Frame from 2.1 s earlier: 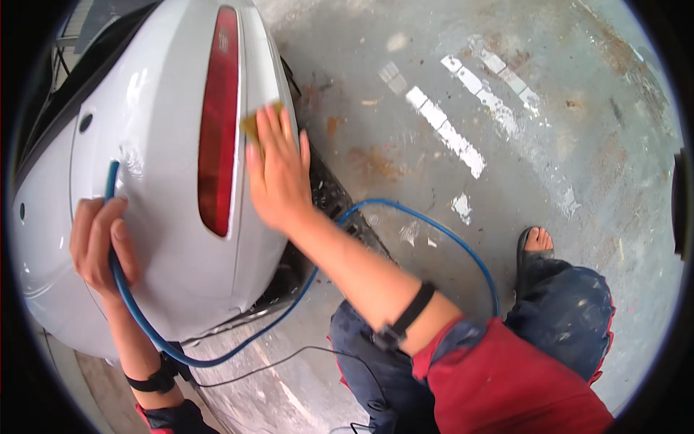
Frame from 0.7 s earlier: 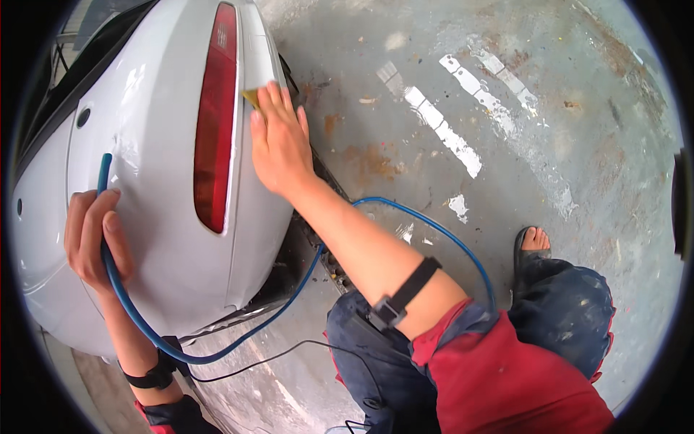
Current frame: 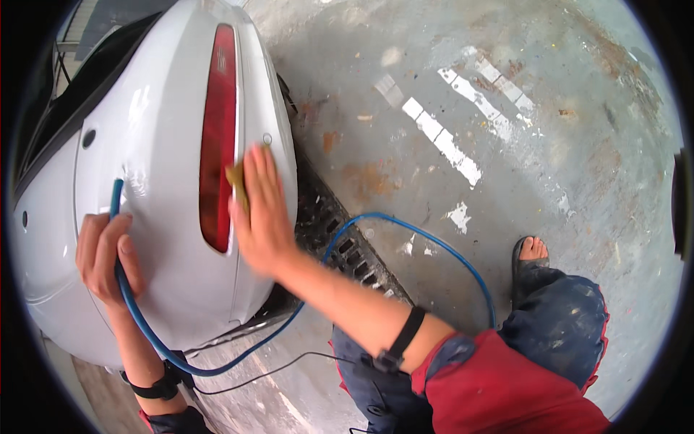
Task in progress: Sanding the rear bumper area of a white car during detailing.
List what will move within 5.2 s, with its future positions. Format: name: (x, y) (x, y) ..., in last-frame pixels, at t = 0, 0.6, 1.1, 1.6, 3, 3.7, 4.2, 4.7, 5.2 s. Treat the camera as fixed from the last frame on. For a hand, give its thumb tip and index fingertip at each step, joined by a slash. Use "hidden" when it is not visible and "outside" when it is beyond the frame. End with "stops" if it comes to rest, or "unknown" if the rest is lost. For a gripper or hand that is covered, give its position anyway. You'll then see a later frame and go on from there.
yellow sanding pad with dark sandpaper: (243, 182) (253, 140) (250, 190) (276, 235) (289, 282) (297, 280) (294, 278) (290, 289) (291, 290)
left hand: (124, 228)/(121, 217) (123, 219)/(124, 210) (111, 215)/(116, 208) (119, 219)/(123, 211) (132, 260)/(131, 243) (157, 313)/(143, 284) (160, 319)/(147, 286) (162, 323)/(144, 286) (162, 325)/(145, 287)
right hand: (234, 186)/(253, 141) (233, 188)/(254, 141) (240, 233)/(259, 190) (269, 216)/(295, 197) (292, 253)/(280, 261) (290, 262)/(283, 264) (293, 255)/(287, 260) (287, 265)/(281, 269) (290, 266)/(284, 271)

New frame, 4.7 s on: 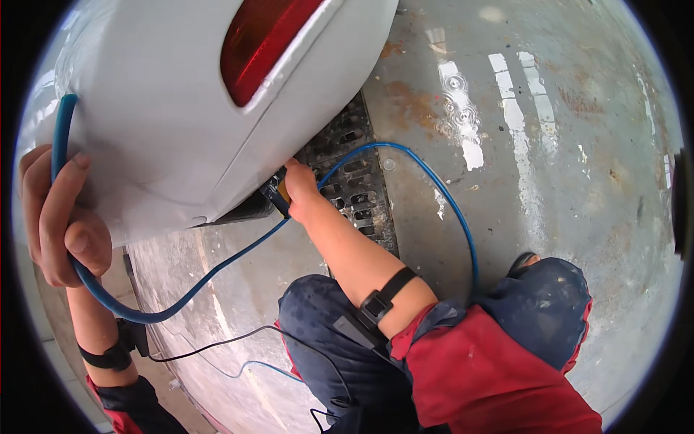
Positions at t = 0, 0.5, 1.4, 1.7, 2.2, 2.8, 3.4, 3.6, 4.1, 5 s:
blue water hose: (154, 318) (154, 320) (156, 323) (151, 322) (147, 322) (146, 327) (145, 331) (160, 325) (312, 234) (424, 165)
yellow sanding pad with dark sandpaper: (278, 192) (277, 193) (278, 193) (282, 190) (285, 188) (279, 193) (287, 185) (285, 187) (434, 108) (501, 141)
left hand: (85, 236)/(74, 152) (85, 239)/(76, 154) (83, 232)/(78, 155) (92, 233)/(79, 150) (95, 228)/(79, 148) (91, 246)/(73, 154) (79, 236)/(70, 169) (137, 202)/(127, 161) (416, 121)/(423, 105) (478, 141)/(486, 132)
right hand: (286, 162)/(275, 164) (288, 164)/(278, 167) (284, 166)/(273, 170) (291, 160)/(277, 159) (291, 158)/(278, 158) (291, 163)/(280, 165) (294, 156)/(281, 154) (294, 161)/(284, 164) (456, 96)/(438, 100) (516, 129)/(502, 126)

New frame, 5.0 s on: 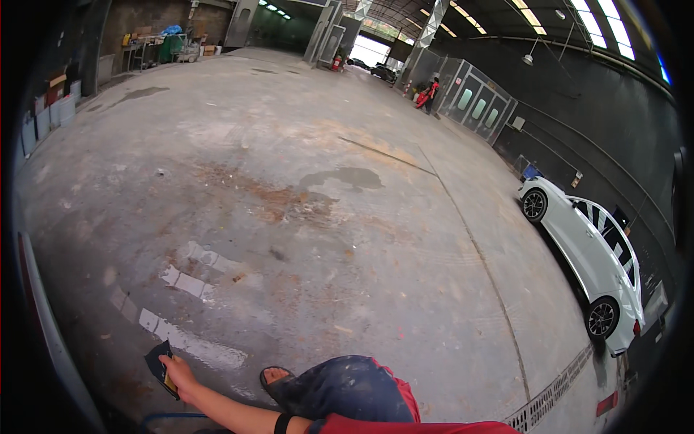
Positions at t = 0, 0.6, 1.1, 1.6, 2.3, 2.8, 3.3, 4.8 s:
yellow sanding pad with dark sandpaper: (163, 367) (159, 370) (158, 371) (158, 367) (156, 365) (155, 368) (153, 368) (134, 401)
right hand: (159, 353)/(155, 359) (160, 356)/(158, 362) (156, 357)/(152, 361) (157, 353)/(153, 358) (156, 352)/(152, 355) (154, 354)/(152, 358) (152, 355)/(150, 356) (127, 388)/(128, 392)

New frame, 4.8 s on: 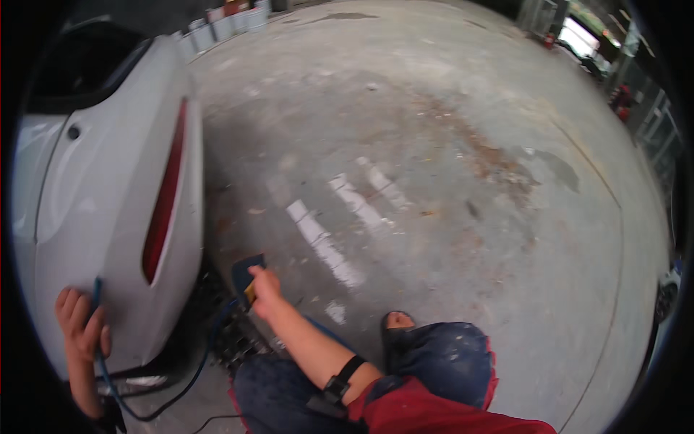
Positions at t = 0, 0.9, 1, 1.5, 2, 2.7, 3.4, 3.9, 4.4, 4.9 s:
blue water hose: (146, 418) (150, 408) (148, 403) (107, 366) (102, 358) (101, 344) (88, 344) (69, 350) (75, 346) (106, 311)
yellow sanding pad with dark sandpaper: (248, 279) (177, 326) (172, 331) (172, 308) (190, 230) (190, 218) (184, 256) (180, 268) (178, 337) (188, 162)
left hand: (108, 331)/(99, 315) (118, 339)/(103, 322) (108, 333)/(92, 310) (59, 259)/(52, 233) (62, 256)/(54, 236) (63, 225)/(57, 203) (43, 230)/(41, 203) (28, 228)/(28, 198) (31, 230)/(31, 200) (63, 234)/(60, 204)
right hand: (250, 265)/(248, 268) (186, 299)/(169, 304) (179, 305)/(162, 313) (186, 282)/(173, 293) (193, 218)/(193, 220) (198, 210)/(176, 221) (190, 241)/(168, 250) (187, 254)/(168, 266) (175, 296)/(161, 305) (187, 166)/(196, 158)

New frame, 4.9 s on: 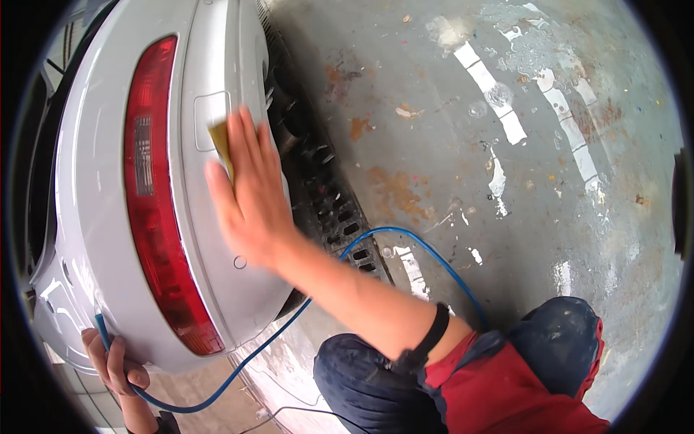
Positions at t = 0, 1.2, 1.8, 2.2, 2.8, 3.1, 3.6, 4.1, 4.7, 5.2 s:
blue water hose: (190, 409) (194, 410) (192, 410) (194, 411) (186, 410) (189, 411) (188, 410) (185, 411) (142, 351) (137, 353)
yellow sanding pad with dark sandpaper: (223, 146) (206, 112) (211, 165) (232, 155) (222, 156) (218, 150) (204, 135) (196, 109) (244, 35) (251, 47)
left hand: (131, 374)/(112, 336) (136, 368)/(118, 336) (143, 365)/(124, 334) (141, 360)/(124, 331) (147, 365)/(128, 334) (145, 362)/(128, 333) (145, 362)/(129, 332) (146, 361)/(130, 334) (155, 354)/(141, 337) (148, 361)/(136, 339)
right hand: (217, 168)/(245, 116) (211, 149)/(225, 107) (220, 188)/(229, 138) (254, 180)/(253, 144) (217, 174)/(211, 127) (212, 170)/(210, 124) (199, 166)/(200, 118) (194, 161)/(193, 115) (240, 22)/(243, 41) (215, 22)/(217, 26)

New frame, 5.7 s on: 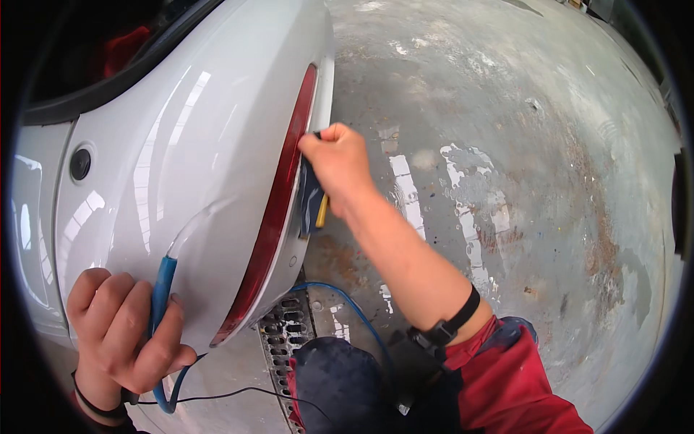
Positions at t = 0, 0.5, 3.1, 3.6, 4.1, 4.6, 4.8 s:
blue water hose: (167, 407) (168, 410) (154, 337) (148, 358) (144, 377) (148, 338) (152, 327)
yellow sanding pad with dark sandpaper: (313, 195) (304, 232) (309, 226) (290, 150) (297, 204) (317, 198) (323, 124)
left hand: (197, 346)/(162, 308) (197, 352)/(163, 306) (203, 366)/(164, 313) unknown
right hand: (303, 139)/(310, 142) (297, 156)/(307, 161) (296, 176)/(294, 173) (292, 157)/(296, 151) (291, 173)/(292, 178) (300, 161)/(304, 159) (302, 113)/(306, 112)

